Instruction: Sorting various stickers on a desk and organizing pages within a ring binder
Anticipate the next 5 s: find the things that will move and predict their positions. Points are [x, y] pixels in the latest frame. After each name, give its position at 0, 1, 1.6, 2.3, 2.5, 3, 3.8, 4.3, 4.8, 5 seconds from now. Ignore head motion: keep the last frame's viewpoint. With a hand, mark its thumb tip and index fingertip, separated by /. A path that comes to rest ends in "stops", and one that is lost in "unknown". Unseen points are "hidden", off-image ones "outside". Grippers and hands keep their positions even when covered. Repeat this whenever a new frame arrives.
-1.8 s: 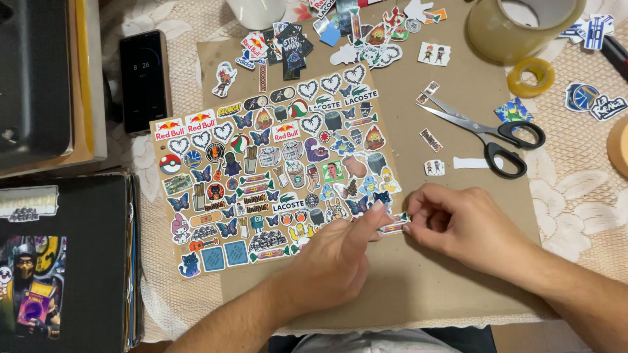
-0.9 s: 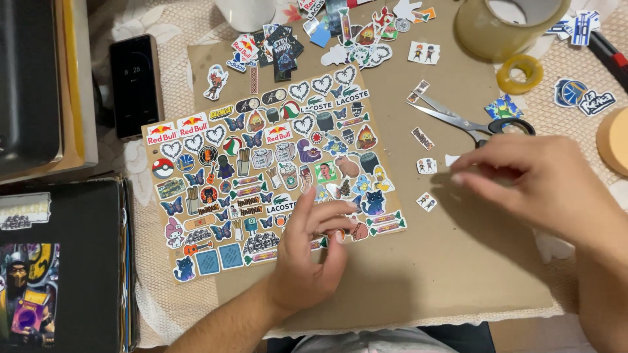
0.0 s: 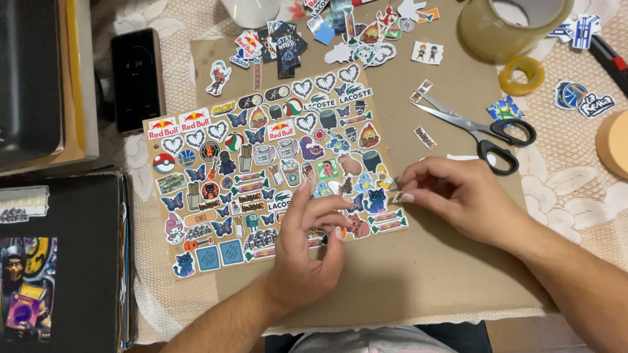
small white two-figure sticker: [397, 197] [455, 134] [467, 129] stops
long candy sticker with green ends: [390, 225] [390, 225] [390, 225] [390, 225] [389, 227] [386, 227] [391, 215] [381, 241] stops
left hand: [333, 231]/[305, 188] [333, 233]/[304, 188] [343, 234]/[313, 194] [343, 226]/[320, 192] [342, 227]/[319, 192] [345, 227]/[323, 189] [369, 248]/[368, 204] [371, 242]/[353, 220] [377, 260]/[373, 259] [373, 260]/[373, 257]
right hand: [404, 198]/[400, 188] [459, 135]/[460, 136] [443, 150]/[443, 149] [416, 180]/[416, 175] [402, 225]/[399, 211] [400, 220]/[406, 221] [403, 216]/[411, 217] [421, 251]/[407, 240] [413, 271]/[401, 254] [413, 270]/[401, 252]

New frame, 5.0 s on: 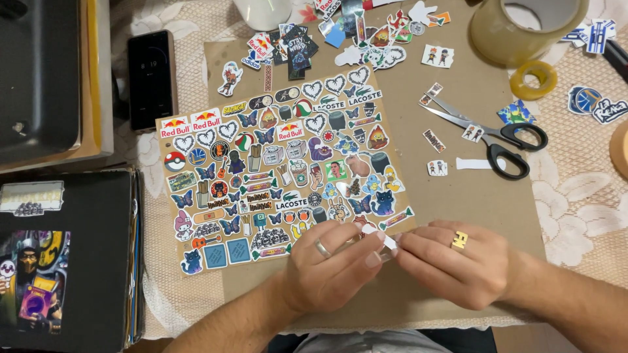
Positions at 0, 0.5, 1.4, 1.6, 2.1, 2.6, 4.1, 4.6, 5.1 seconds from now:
long candy sticker with green ends: [387, 241] [388, 241] [373, 211] [372, 211] [388, 222] [386, 221] hidden [390, 217] [390, 217]
long candy sticker with green ends: [396, 219] [396, 219] [391, 219] [398, 244] [415, 266] stops
left hand: [376, 261]/[375, 257] [385, 260]/[388, 261] [357, 213]/[317, 150] [358, 213]/[321, 149] [372, 223]/[335, 152] [370, 230]/[364, 168] [370, 232]/[392, 203] [369, 244]/[380, 191] [376, 247]/[393, 201]
right hand: [416, 271]/[404, 254] [409, 258]/[393, 242] [408, 226]/[404, 216] [413, 240]/[407, 238] [402, 224]/[408, 226] [401, 219]/[408, 228] [401, 210]/[423, 212] [406, 208]/[401, 196] [410, 212]/[403, 200]

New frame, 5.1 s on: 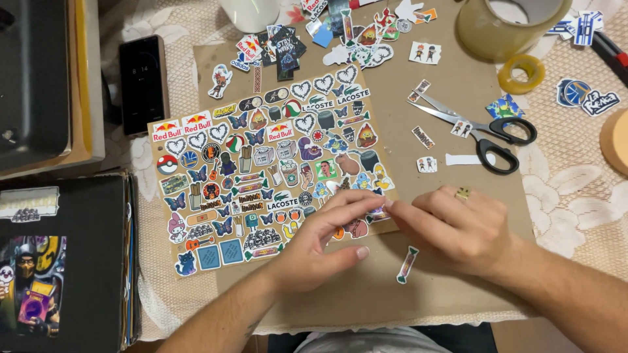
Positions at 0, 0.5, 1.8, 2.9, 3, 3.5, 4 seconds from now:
long candy sticker with green ends: [407, 265] [400, 279] [416, 263] [388, 232] stops
left hand: [366, 248]/[383, 202] [326, 203]/[322, 173] [395, 301]/[414, 277] [371, 243]/[380, 230] [370, 241]/[380, 228] [373, 240]/[372, 220] [371, 234]/[358, 206]
right hand: [400, 213]/[392, 201] [394, 292]/[370, 271] [414, 199]/[407, 179] [405, 249]/[392, 239] [406, 251]/[392, 238] [398, 243]/[388, 232] [404, 242]/[403, 229]

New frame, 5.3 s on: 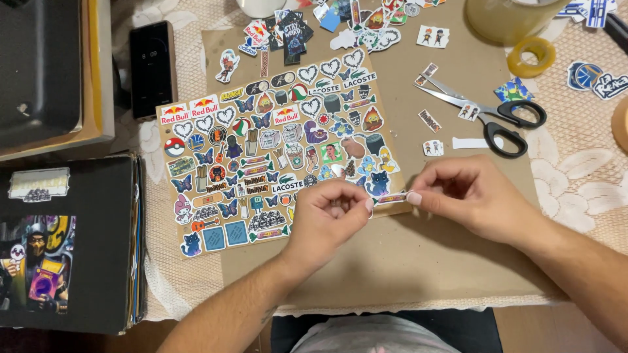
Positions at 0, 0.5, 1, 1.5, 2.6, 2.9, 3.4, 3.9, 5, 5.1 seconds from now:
long candy sticker with green ends: [390, 199] [391, 211] stops
left hand: [371, 203]/[369, 205] [370, 235]/[372, 220] [399, 260]/[381, 214] [402, 270]/[389, 207] [361, 262]/[361, 203] [361, 264]/[361, 203] [359, 268]/[357, 202] [363, 245]/[364, 196] [330, 43]/[341, 38] [317, 41]/[325, 42]
right hand: [410, 199]/[411, 204] [409, 211]/[414, 222] [411, 208]/[419, 218] [410, 206]/[425, 214] [445, 154]/[436, 146] [420, 147]/[417, 135] [413, 131]/[426, 123] [401, 118]/[393, 99] [424, 22]/[421, 15] [424, 20]/[419, 15]

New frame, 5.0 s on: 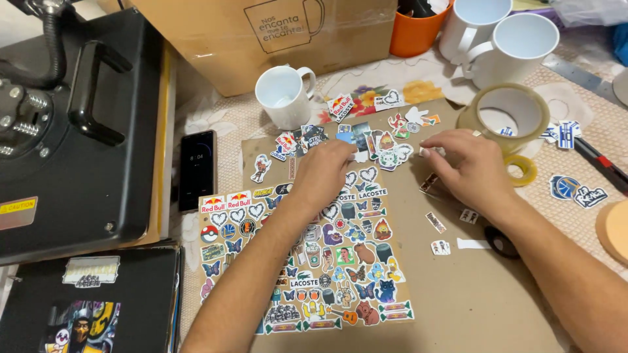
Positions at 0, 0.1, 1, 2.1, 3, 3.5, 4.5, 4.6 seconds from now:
red patterned strip sticker: [291, 168] [291, 168] [291, 168] [292, 169] [424, 219] stops
square sticker with two cartoon characters: [430, 152] [428, 153] [429, 150] [438, 152] [444, 154] [448, 155] [470, 202] [469, 203]
left hand: [347, 157]/[357, 153] [336, 153]/[343, 154] [288, 178]/[291, 155] [289, 165]/[285, 164] [433, 156]/[442, 150] [428, 156]/[467, 126] [453, 203]/[458, 180] [452, 203]/[454, 181]
right hand: [426, 154]/[423, 148] [425, 152]/[421, 149] [425, 160]/[424, 161] [454, 247]/[454, 231] [477, 203]/[477, 194] [476, 203]/[474, 194] [476, 205]/[482, 192] [477, 206]/[483, 197]

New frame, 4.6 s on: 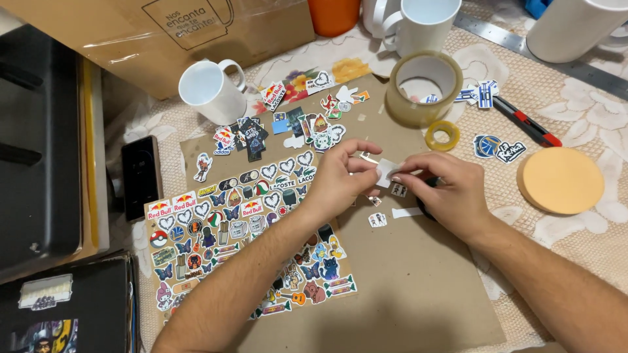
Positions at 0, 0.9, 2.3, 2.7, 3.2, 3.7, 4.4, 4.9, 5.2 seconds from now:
square sticker with two cartoon characters: [387, 173] [382, 125] stops
bunch of cartoon stickers: [327, 131] hidden [306, 137] [386, 194] [378, 200] [387, 193] [383, 187] [402, 194] [400, 197]
left hand: [377, 175]/[379, 153] [365, 125]/[376, 126] [310, 116]/[320, 99] [372, 214]/[382, 203] [360, 204]/[359, 194] [346, 145]/[347, 136] [365, 183]/[371, 175] [349, 180]/[349, 175] [352, 190]/[352, 185]
right hand: [398, 174]/[401, 165] [422, 159]/[416, 161] [404, 169]/[398, 162] [381, 195]/[370, 183] [381, 211]/[377, 190] [386, 199]/[386, 182] [389, 189]/[387, 174] [395, 185]/[388, 170] [393, 186]/[390, 180]

